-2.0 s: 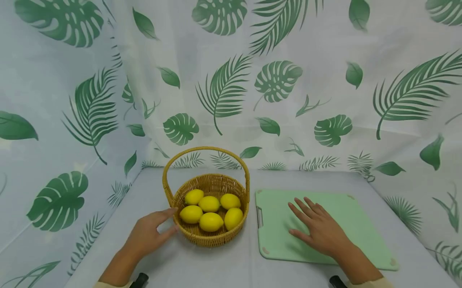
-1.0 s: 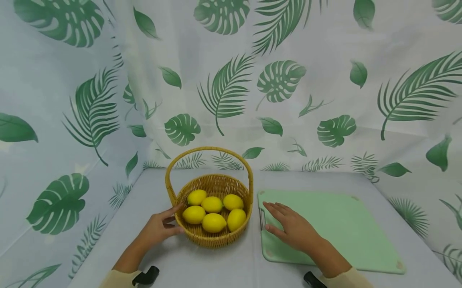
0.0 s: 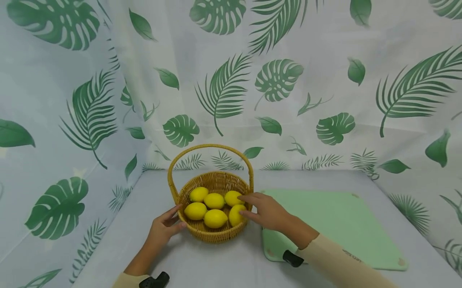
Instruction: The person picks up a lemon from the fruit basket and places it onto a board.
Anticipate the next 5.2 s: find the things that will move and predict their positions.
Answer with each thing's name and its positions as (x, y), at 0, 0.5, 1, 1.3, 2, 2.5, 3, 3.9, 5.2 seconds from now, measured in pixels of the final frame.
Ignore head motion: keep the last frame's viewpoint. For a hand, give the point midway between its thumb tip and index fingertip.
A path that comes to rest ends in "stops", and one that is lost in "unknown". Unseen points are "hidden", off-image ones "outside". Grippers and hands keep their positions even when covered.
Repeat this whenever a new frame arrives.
yellow lemon: (215, 219) (215, 219) (215, 219) (216, 219) (215, 218) (218, 214) (223, 210) (256, 203) (276, 203)
right hand: (247, 205) (234, 207) (222, 210) (220, 212) (219, 219) (223, 214) (229, 211) (260, 204) (282, 203)

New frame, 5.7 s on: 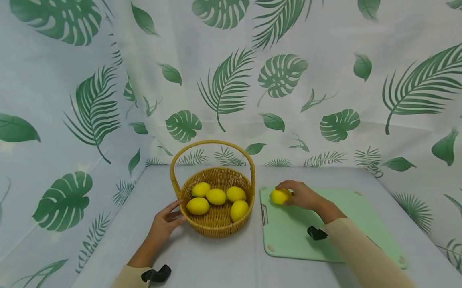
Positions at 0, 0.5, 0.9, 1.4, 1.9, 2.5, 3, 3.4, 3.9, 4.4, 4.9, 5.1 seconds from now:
yellow lemon: (239, 210) (239, 210) (239, 210) (239, 210) (239, 210) (239, 210) (239, 210) (239, 210) (239, 210) (238, 211) (231, 213) (229, 214)
right hand: (286, 196) (286, 195) (287, 196) (286, 196) (286, 196) (287, 195) (280, 193) (268, 197) (251, 207) (240, 208) (236, 212) (234, 212)

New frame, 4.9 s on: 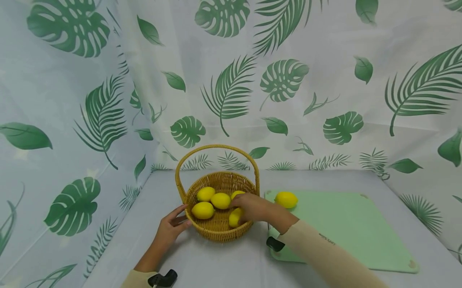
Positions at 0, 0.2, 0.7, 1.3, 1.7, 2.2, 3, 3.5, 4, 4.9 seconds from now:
yellow lemon: (236, 217) (234, 217) (231, 219) (229, 219) (229, 219) (229, 219) (229, 214) (233, 211) (241, 208) (252, 206)
right hand: (241, 215) (239, 216) (236, 215) (235, 218) (236, 217) (237, 217) (236, 215) (239, 212) (248, 208) (259, 206)

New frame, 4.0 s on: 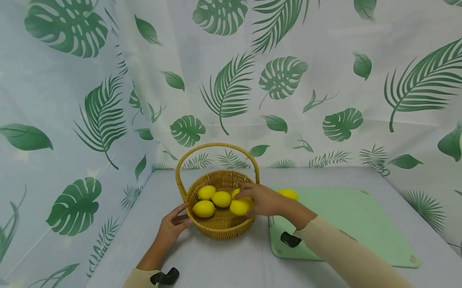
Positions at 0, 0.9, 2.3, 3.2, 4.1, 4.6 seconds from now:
yellow lemon: (241, 206) (252, 204) (273, 199) (292, 204) (309, 202) (315, 204)
right hand: (248, 206) (259, 204) (280, 200) (299, 205) (315, 202) (322, 204)

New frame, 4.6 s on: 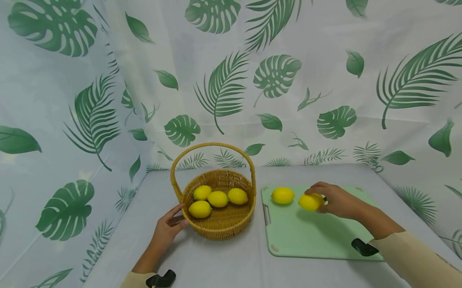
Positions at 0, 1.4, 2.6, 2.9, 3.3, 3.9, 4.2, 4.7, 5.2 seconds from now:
yellow lemon: (310, 202) (319, 196) stops
right hand: (317, 202) (325, 197) (324, 193) (324, 194) (323, 194) (323, 193) (320, 191) (308, 199) (288, 203)

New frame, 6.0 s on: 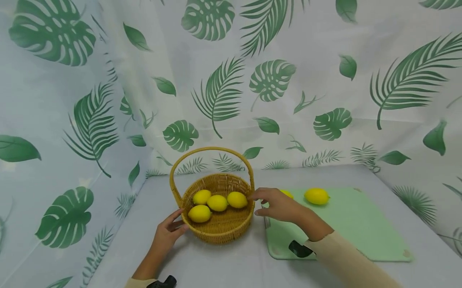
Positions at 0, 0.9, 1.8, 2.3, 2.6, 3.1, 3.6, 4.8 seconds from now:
right hand: (258, 206) (230, 206) (215, 208) (208, 209) (205, 212) (204, 214) (207, 215) (212, 220)

